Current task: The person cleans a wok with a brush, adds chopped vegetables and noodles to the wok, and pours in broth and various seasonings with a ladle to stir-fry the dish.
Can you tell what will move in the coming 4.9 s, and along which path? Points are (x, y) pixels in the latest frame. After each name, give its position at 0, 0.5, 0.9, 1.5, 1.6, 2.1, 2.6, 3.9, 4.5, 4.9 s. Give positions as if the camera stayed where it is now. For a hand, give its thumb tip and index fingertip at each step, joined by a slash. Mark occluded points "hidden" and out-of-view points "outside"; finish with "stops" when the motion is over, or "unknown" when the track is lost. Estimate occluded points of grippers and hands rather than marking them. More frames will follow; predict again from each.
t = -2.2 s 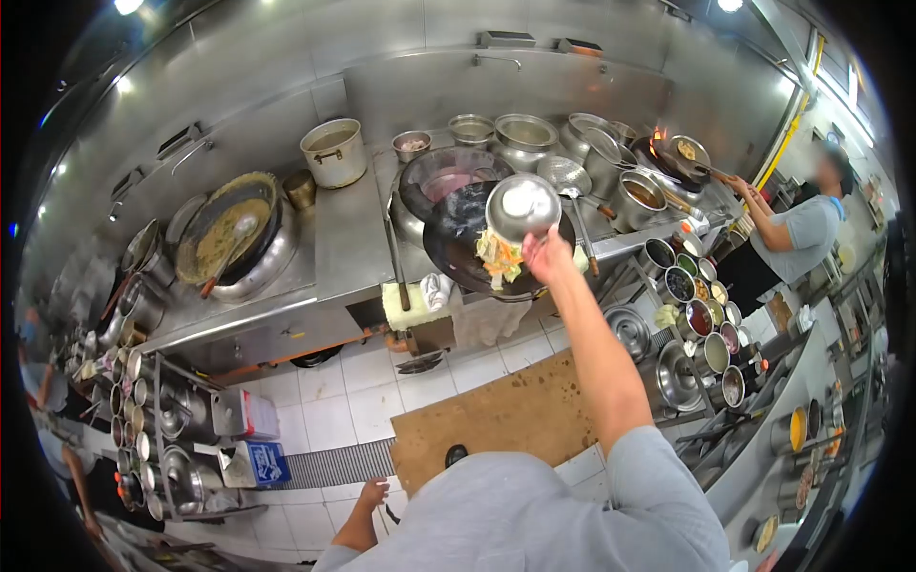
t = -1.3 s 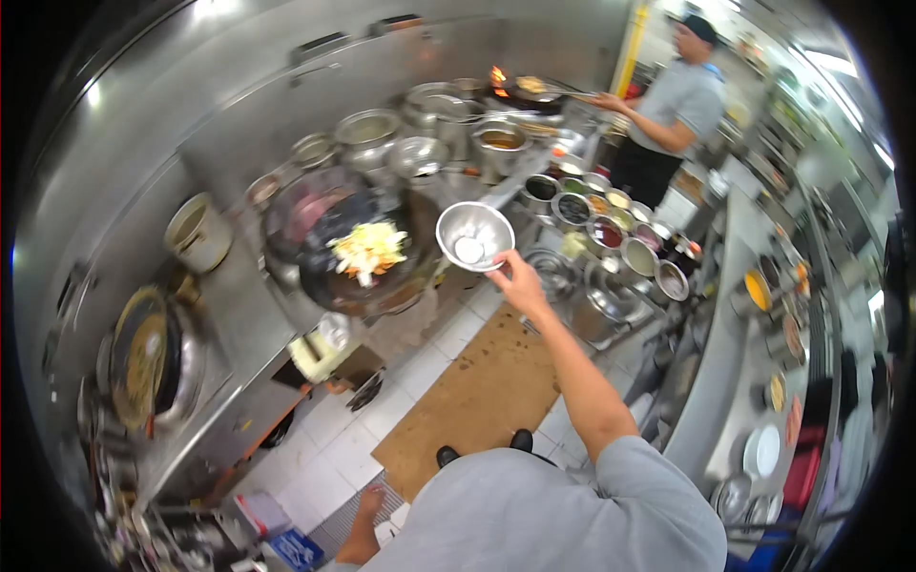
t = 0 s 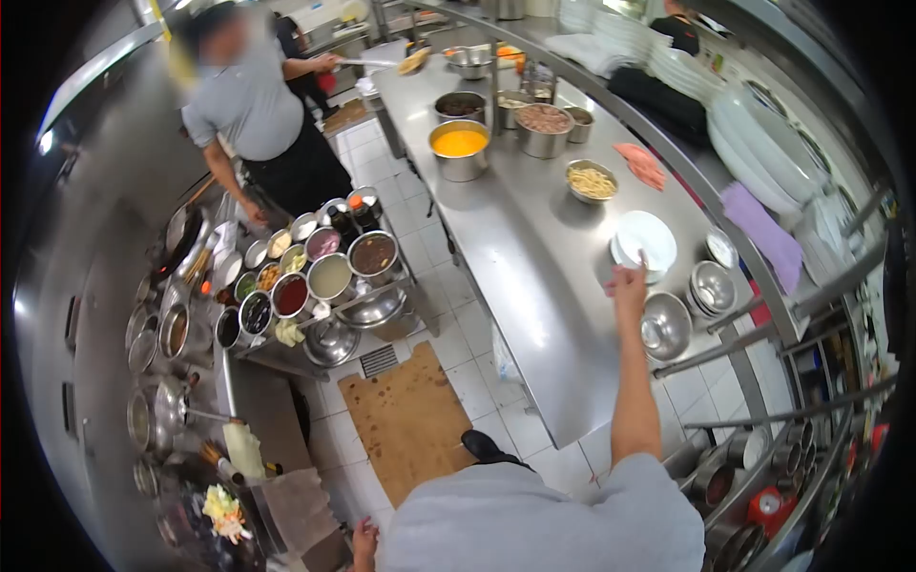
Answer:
chopped vegetables: (225, 515) (225, 515) (225, 515) (209, 507) (195, 498) (183, 509) stops
black wok: (215, 513) (215, 513) (215, 513) (207, 512) (193, 504) (184, 514) stops
sauce bottle with orange cap: (205, 296) (205, 296) (205, 296) (205, 296) (205, 296) (207, 288) (179, 310) (192, 539) (153, 401) (197, 278)
left hand: (375, 523)/(370, 514) (324, 533)/(323, 537) (238, 540)/(228, 540) (209, 533)/(214, 544) (192, 523)/(198, 534) (192, 515)/(197, 524) (190, 524)/(181, 526) (179, 540)/(190, 533) (171, 494)/(172, 493) (304, 561)/(300, 562)
right hand: (620, 262)/(637, 248) (402, 401)/(390, 386) (375, 448)/(365, 441) (274, 423)/(276, 413) (255, 394)/(252, 380) (204, 300)/(205, 291) (172, 309)/(159, 293) (178, 482)/(172, 477) (150, 396)/(150, 401) (183, 280)/(191, 263)

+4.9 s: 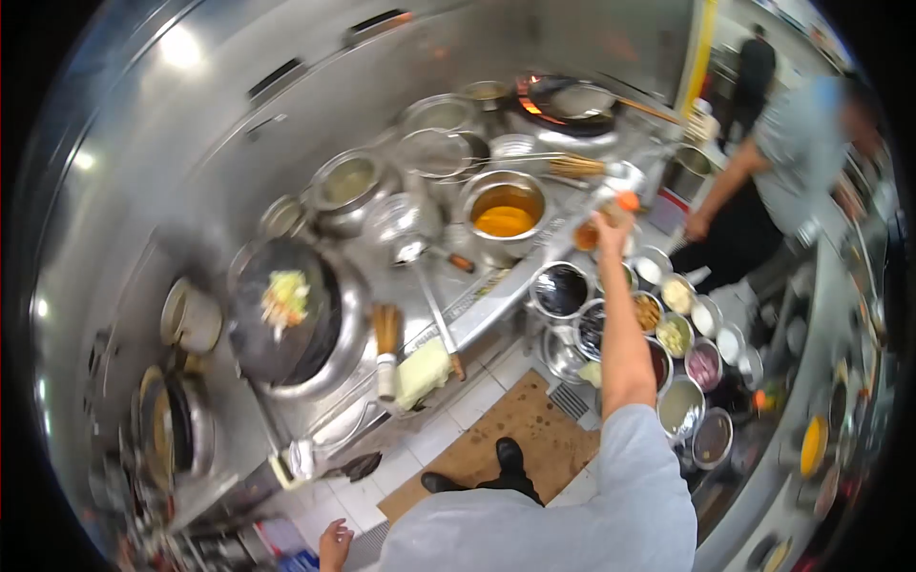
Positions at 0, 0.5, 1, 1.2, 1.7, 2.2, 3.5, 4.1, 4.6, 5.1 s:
chopped vegetables: (285, 300) (285, 300) (285, 300) (285, 300) (286, 319) hidden (286, 318) stops
sauce bottle with orange cap: (605, 222) (584, 252) stops
long-handled steel ladle: (431, 303) (431, 303) (351, 317) (287, 342) (275, 370) (300, 357) (153, 340) (219, 351) (291, 369) (224, 315)
left hand: (354, 531)/(346, 519) (295, 500)/(291, 501) (269, 386)/(265, 377) (283, 382)/(282, 383) (262, 399)/(260, 404) (268, 391)/(265, 384) (187, 519)/(186, 507) (244, 452)/(236, 435) (263, 393)/(264, 386) (247, 403)/(238, 386)
right hand: (596, 207)/(619, 202) (490, 306)/(500, 289) (363, 384)/(368, 380) (315, 411)/(322, 401) (287, 405)/(283, 376) (324, 424)/(317, 395) (138, 349)/(141, 350) (194, 371)/(198, 375) (280, 411)/(275, 385) (227, 380)/(230, 361)

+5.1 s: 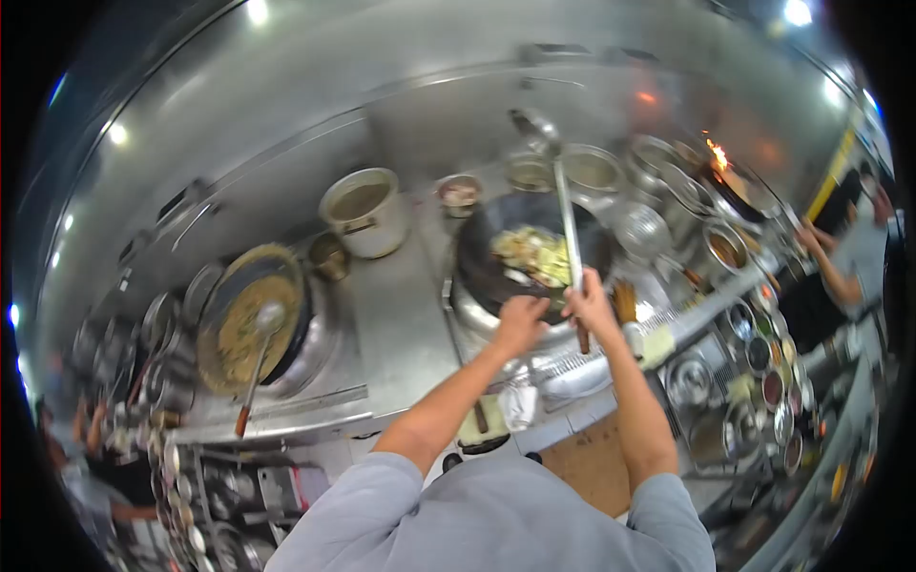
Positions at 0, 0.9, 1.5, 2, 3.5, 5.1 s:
long-handled steel ladle: (565, 222) (270, 202) (356, 156) (617, 257) (717, 280) (793, 364)
left hand: (544, 322)/(546, 300) (303, 454)/(305, 454) (385, 368)/(385, 365) (566, 316)/(562, 306) (571, 337)/(574, 311) (730, 531)/(738, 520)
right hand: (568, 286)/(576, 268) (348, 202)/(346, 203) (446, 191)/(450, 199) (603, 301)/(613, 276) (680, 315)/(689, 300) unknown

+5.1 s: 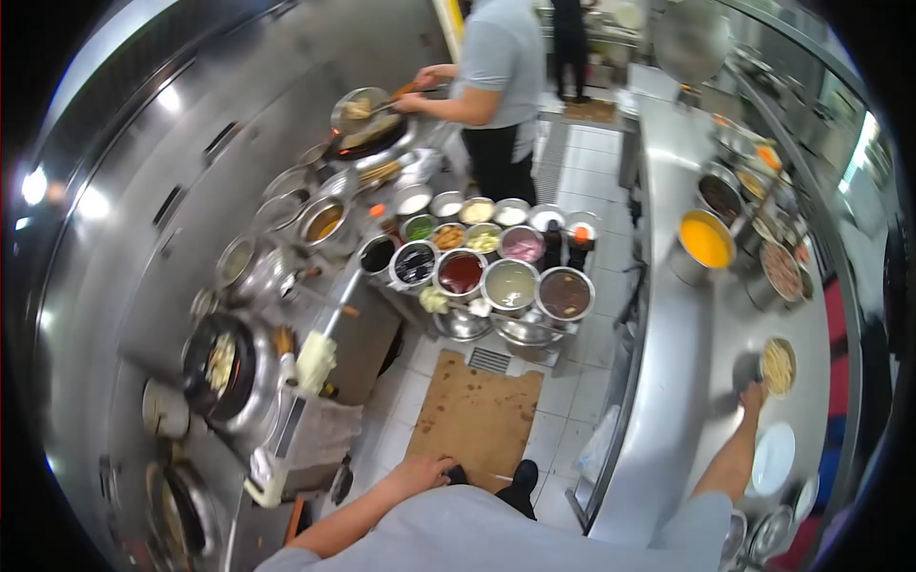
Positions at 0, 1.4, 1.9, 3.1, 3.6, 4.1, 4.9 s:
long-handled steel ladle: (315, 295) (291, 296) (306, 326) (317, 332) stops
steel noodle bowl: (774, 368) (207, 413) (187, 432) (172, 418) (174, 370) (151, 366) (162, 411)
thick pale noodles: (777, 366) (235, 429) (204, 453) (196, 434) (204, 380) (223, 366) (223, 366)
large perforated steel skimmer: (268, 272) (268, 272) (268, 272) (212, 309) (216, 293) (224, 277) (264, 277)
golden fried food pieces: hidden (178, 256) (178, 256) (182, 312) (193, 351) hidden hidden
left hand: (448, 477)/(456, 457) (218, 448)/(219, 453) (198, 468)/(198, 468) (173, 442)/(177, 446) (168, 378)/(165, 376) (149, 382)/(147, 381) (175, 439)/(176, 442)
right hand: (752, 379)/(765, 370) (319, 320)/(316, 305) (338, 347)/(342, 340) (239, 309)/(234, 298) (230, 318)/(233, 303) (231, 307)/(237, 292) (257, 289)/(250, 278)

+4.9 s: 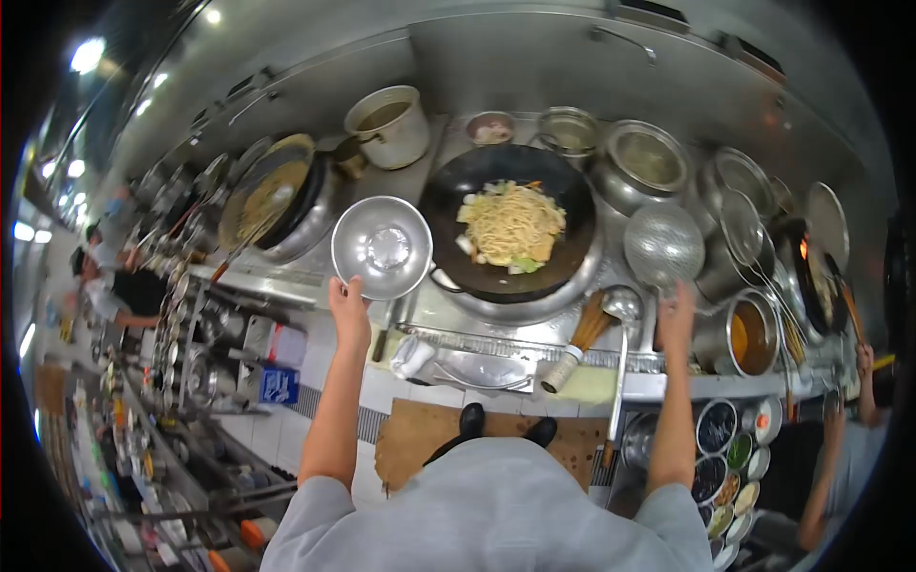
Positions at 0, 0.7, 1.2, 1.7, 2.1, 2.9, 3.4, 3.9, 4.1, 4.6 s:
long-handled steel ladle: (621, 375) (621, 375) (621, 375) (621, 375) (621, 375) (621, 375) (621, 375) (612, 350) (599, 275) (542, 264)
steel noodle bowl: (382, 247) outside outside hidden outside outside hidden hidden hidden hidden
left hand: (356, 276)/(354, 279) (556, 484)/(557, 481) outside outside outside outside (512, 544)/(517, 538) (457, 428)/(459, 422) (445, 403)/(445, 397) (444, 411)/(444, 404)
right hand: (665, 299)/(677, 279) outside outside outside outside outside (599, 492)/(626, 487) (560, 414)/(573, 405) (577, 355)/(592, 336) (557, 310)/(552, 301)

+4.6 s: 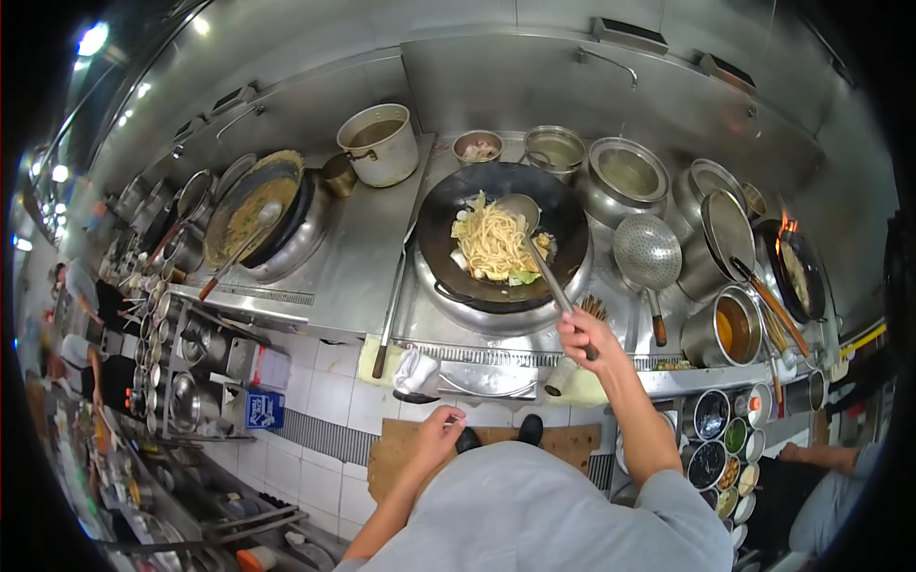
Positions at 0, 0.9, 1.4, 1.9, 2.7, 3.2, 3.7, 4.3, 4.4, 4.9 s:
long-handled steel ladle: (545, 272) (546, 261) (645, 204) (650, 202) (656, 193) (691, 275) (660, 224) (666, 228) (660, 249) (646, 324)
left hand: (461, 418)/(459, 412) (487, 402)/(487, 396) (487, 394)/(482, 391) (503, 409)/(496, 405) (524, 383)/(520, 376) (641, 314)/(641, 299) (641, 259)/(637, 247) (626, 304)/(626, 291) (620, 304)/(619, 294) (479, 382)/(477, 382)
right hand: (567, 311)/(561, 303) (571, 333)/(583, 300) (640, 219)/(638, 223) (643, 228)/(649, 225) (652, 191)/(651, 195) (700, 287)/(691, 286) (639, 263)/(640, 253) (650, 262)/(654, 270) (651, 278)/(658, 281) (640, 358)/(653, 343)

